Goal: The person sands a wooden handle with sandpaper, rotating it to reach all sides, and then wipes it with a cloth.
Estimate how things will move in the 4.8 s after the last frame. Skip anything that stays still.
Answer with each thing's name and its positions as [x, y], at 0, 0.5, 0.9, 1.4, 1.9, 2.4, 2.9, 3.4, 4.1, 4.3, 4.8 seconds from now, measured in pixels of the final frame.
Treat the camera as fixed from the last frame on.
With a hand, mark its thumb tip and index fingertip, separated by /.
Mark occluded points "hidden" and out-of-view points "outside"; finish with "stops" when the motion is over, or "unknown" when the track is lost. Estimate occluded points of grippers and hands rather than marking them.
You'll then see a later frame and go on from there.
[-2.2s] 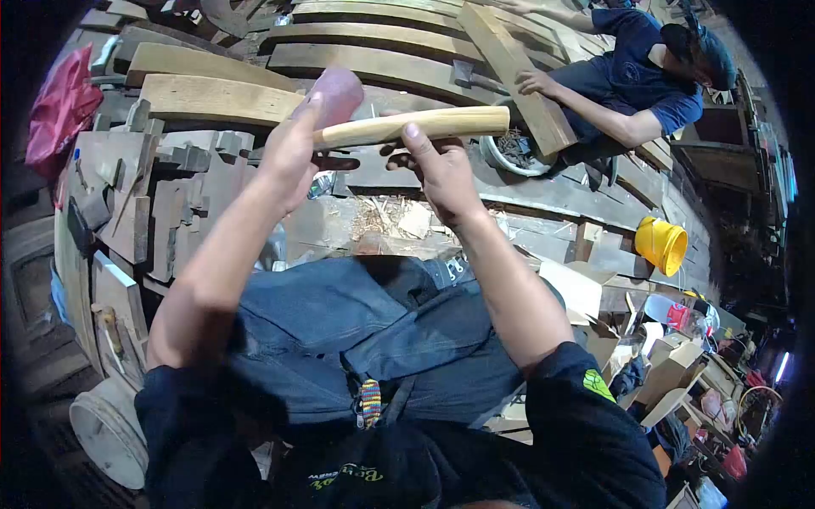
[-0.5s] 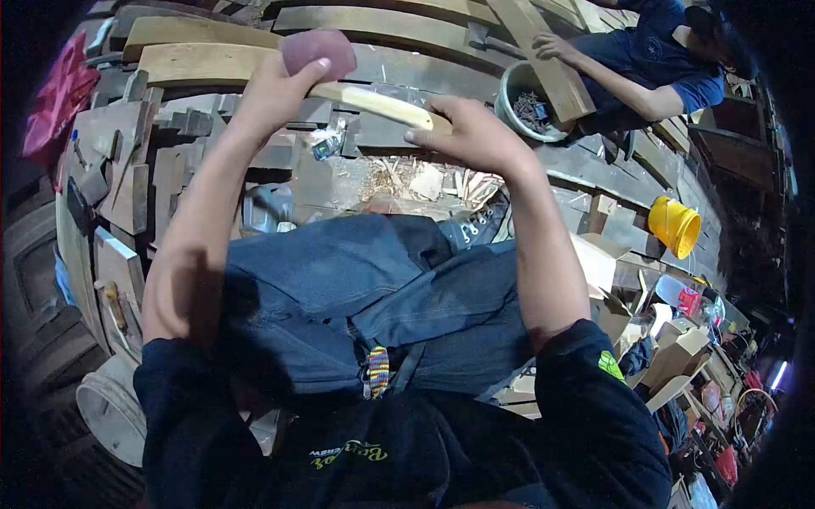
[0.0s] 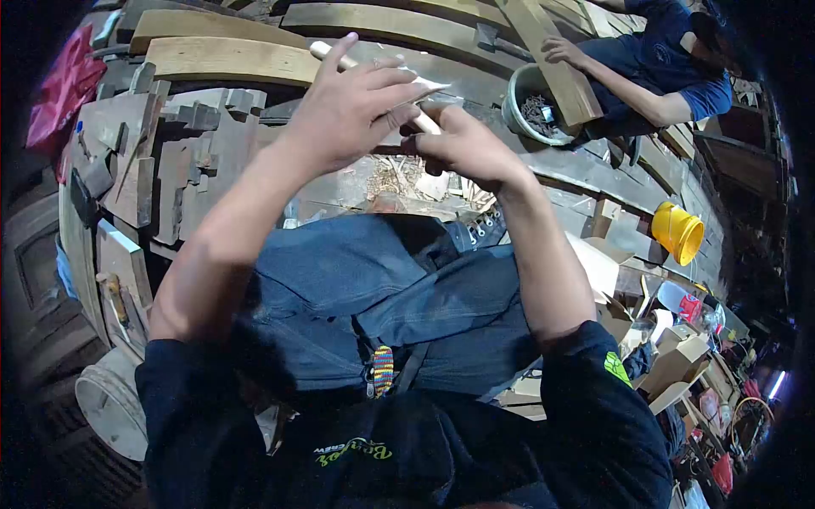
pale wooden handle: [397, 102] [391, 84] [392, 84] [387, 51] [387, 83] [402, 84] [413, 59] [400, 79] [412, 69] [406, 79] [413, 62]
maroon sandpaper with pale backing: [414, 87] [366, 30] [360, 29] [440, 90] [369, 28] [372, 28] [432, 66] [367, 18] [431, 71] [369, 16] [444, 83]
left hand: [404, 108]/[422, 80] [362, 52]/[375, 25] [359, 60]/[377, 34] [418, 119]/[445, 92] [360, 54]/[383, 31] [373, 67]/[392, 44] [415, 99]/[441, 66] [370, 60]/[392, 28] [415, 109]/[437, 81] [365, 56]/[384, 23] [410, 103]/[445, 68]
right hand: [405, 142]/[407, 132] [408, 139]/[400, 129] [409, 139]/[403, 125] [430, 129]/[415, 127] [405, 151]/[399, 137] [406, 151]/[407, 139] [433, 130]/[411, 118] [404, 151]/[408, 140] [420, 145]/[421, 125] [417, 157]/[417, 138] [432, 151]/[438, 136]

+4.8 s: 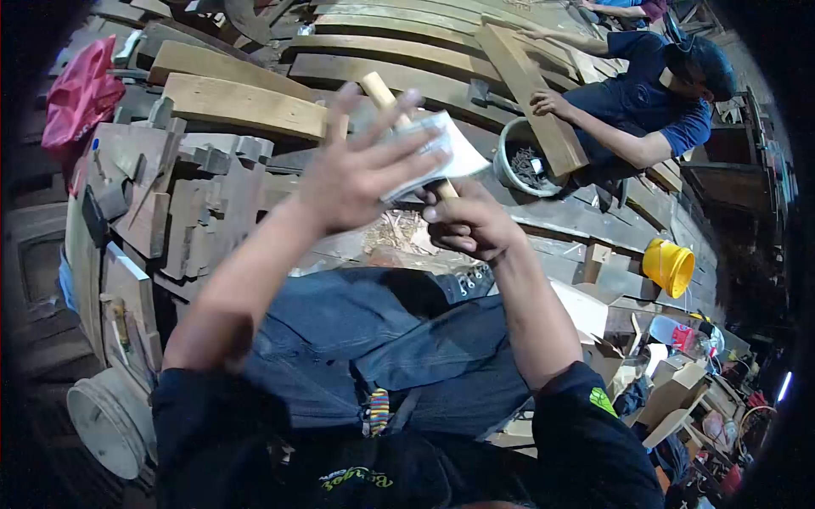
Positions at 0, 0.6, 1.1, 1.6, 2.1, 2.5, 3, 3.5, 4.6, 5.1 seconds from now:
pale wooden handle: [409, 134] [406, 141] [416, 157] [412, 140] [414, 161] [411, 138] [407, 160] [407, 153] [382, 146] [376, 154]
maroon sandpaper with pale backing: [436, 153] [439, 160] [387, 105] [435, 153] [395, 109] [435, 155] [391, 104] [410, 142] [346, 91] [323, 105]
left hand: [406, 170]/[436, 140] [399, 169]/[435, 144] [384, 138]/[400, 105] [411, 170]/[441, 148] [388, 143]/[403, 114] [413, 182]/[443, 162] [378, 129]/[397, 107] [403, 167]/[423, 142] [340, 105]/[335, 88] [297, 89]/[318, 91]
right hand: [424, 214]/[430, 200] [436, 217]/[433, 204] [432, 217]/[435, 203] [431, 219]/[431, 204] [415, 220]/[422, 206] [418, 208]/[420, 196] [410, 219]/[416, 204] [407, 209]/[412, 194] [412, 203]/[419, 182] [408, 207]/[415, 183]

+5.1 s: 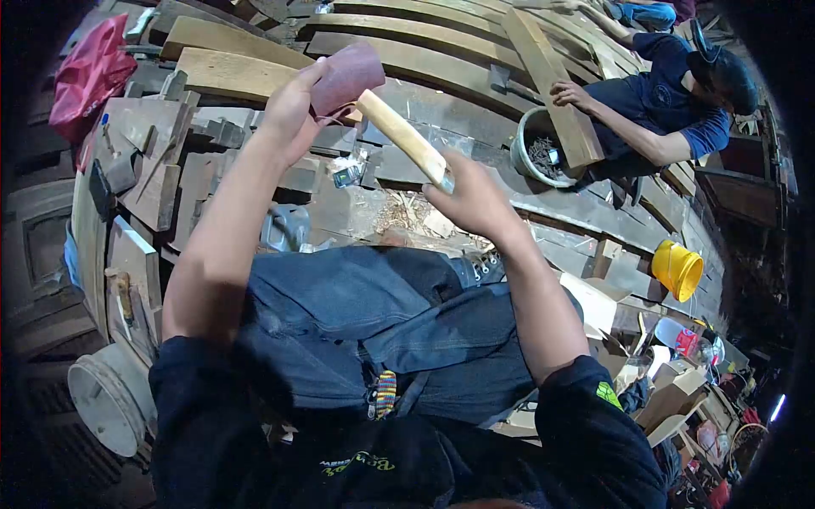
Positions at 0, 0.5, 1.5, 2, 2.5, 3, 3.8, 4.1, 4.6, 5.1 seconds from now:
pale wooden handle: [397, 131] [489, 93] [468, 98] [429, 124] [428, 104] [430, 117] [424, 114] [421, 118] [426, 121] [427, 120]
maroon sandpaper with pale backing: [345, 79] [394, 123] [383, 78] [429, 105] [386, 49] [402, 79] [389, 86] [385, 81] [413, 106] [405, 102]
left hand: [319, 61]/[339, 65] [381, 90]/[395, 100] [384, 81]/[388, 79] [417, 134]/[444, 99] [381, 72]/[384, 43] [404, 109]/[402, 71] [379, 88]/[384, 59] [392, 94]/[386, 76] [412, 119]/[414, 96] [405, 108]/[404, 84]
right hand: [428, 186]/[436, 163] [447, 136]/[457, 134] [437, 148]/[449, 142] [413, 172]/[417, 155] [420, 167]/[428, 154] stops

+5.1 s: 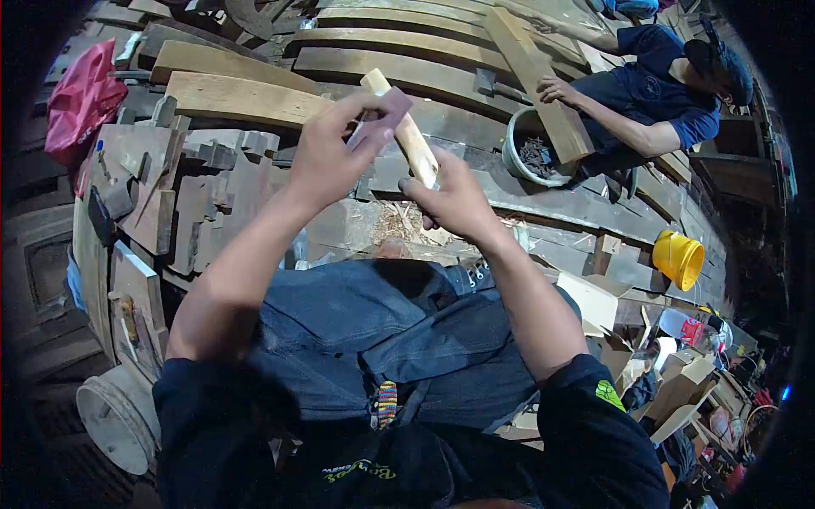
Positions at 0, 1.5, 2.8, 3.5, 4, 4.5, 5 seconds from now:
pale wooden handle: [407, 132] [410, 132] [414, 137] [419, 140] [417, 138] [420, 144] [422, 145]
maroon sandpaper with pale backing: [382, 117] [383, 114] [388, 111] [398, 123] [391, 112] [395, 123] [388, 113]
left hand: [383, 123]/[380, 99] [387, 130]/[386, 108] [389, 128]/[388, 104] [389, 131]/[393, 111] [390, 131]/[391, 110] [390, 137]/[394, 114] [392, 137]/[394, 113]
right hand: [401, 183]/[408, 162] [400, 184]/[409, 179] [411, 185]/[420, 185] [421, 178]/[421, 179] [421, 180]/[421, 179] [420, 178]/[421, 179] [425, 172]/[433, 196]

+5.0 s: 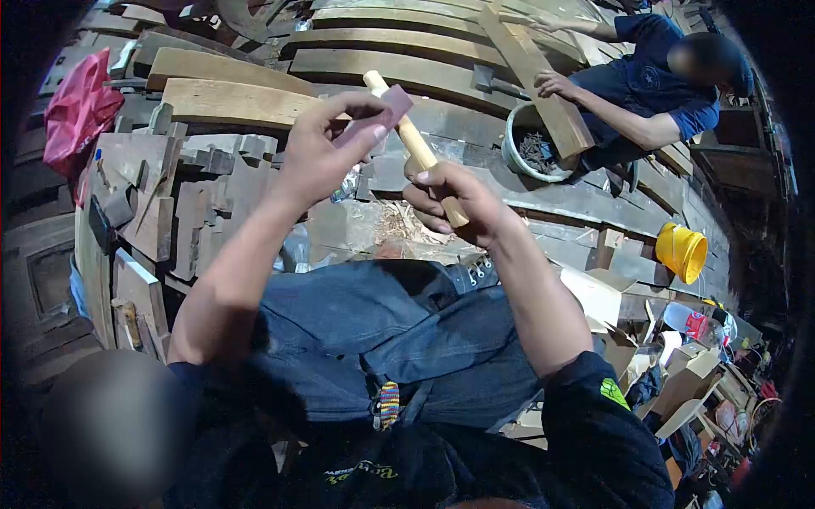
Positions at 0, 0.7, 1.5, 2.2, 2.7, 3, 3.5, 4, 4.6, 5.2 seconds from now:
pale wooden handle: [416, 145] [418, 145] [418, 150] [395, 135] [403, 142] [416, 124] [438, 111] [293, 208] [165, 146] [151, 139]
maroon sandpaper with pale backing: [381, 113] [390, 121] [399, 141] [355, 101] [383, 128] [319, 85] [342, 105] [216, 209] [191, 174] [206, 167]
left hand: [386, 137]/[387, 114] [388, 140]/[389, 120] [400, 154]/[404, 126] [359, 112]/[360, 95] [385, 143]/[388, 123] [326, 94]/[320, 78] [351, 113]/[348, 131] [191, 164]/[231, 147] [148, 136]/[163, 144] [159, 139]/[176, 127]
right hand: [420, 172]/[429, 196] [427, 179]/[417, 184] [423, 181]/[424, 191] [400, 192]/[408, 171] [399, 192]/[409, 169] [415, 178]/[424, 159] [433, 175]/[429, 151] [364, 286]/[381, 218] [286, 336]/[278, 298] [269, 383]/[254, 341]

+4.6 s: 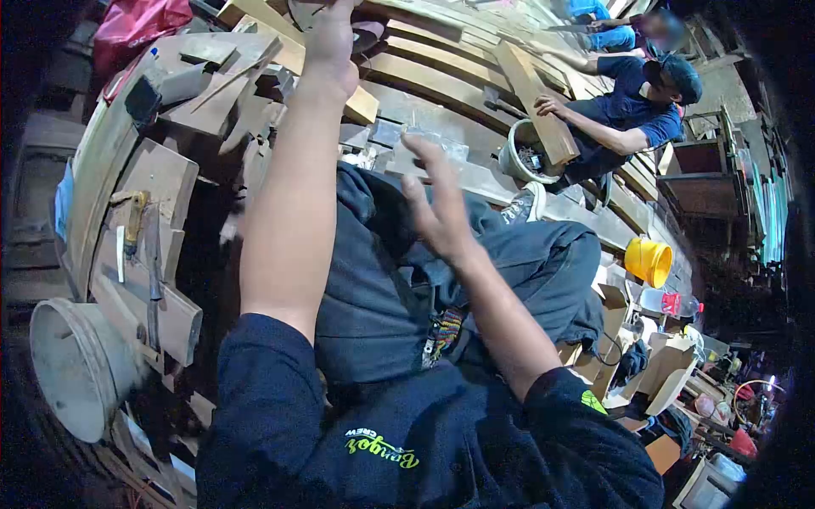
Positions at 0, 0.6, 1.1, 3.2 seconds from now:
pale wooden handle: [363, 6] outside hidden hidden
maroon sandpaper with pale backing: [365, 36] [372, 40] [376, 37] [395, 61]
left hand: outside/[363, 4] [358, 1]/[364, 5] outside/[362, 2] outside
right hand: [402, 181]/[407, 145] [350, 248]/[360, 187] [405, 232]/[404, 209] [569, 322]/[573, 307]

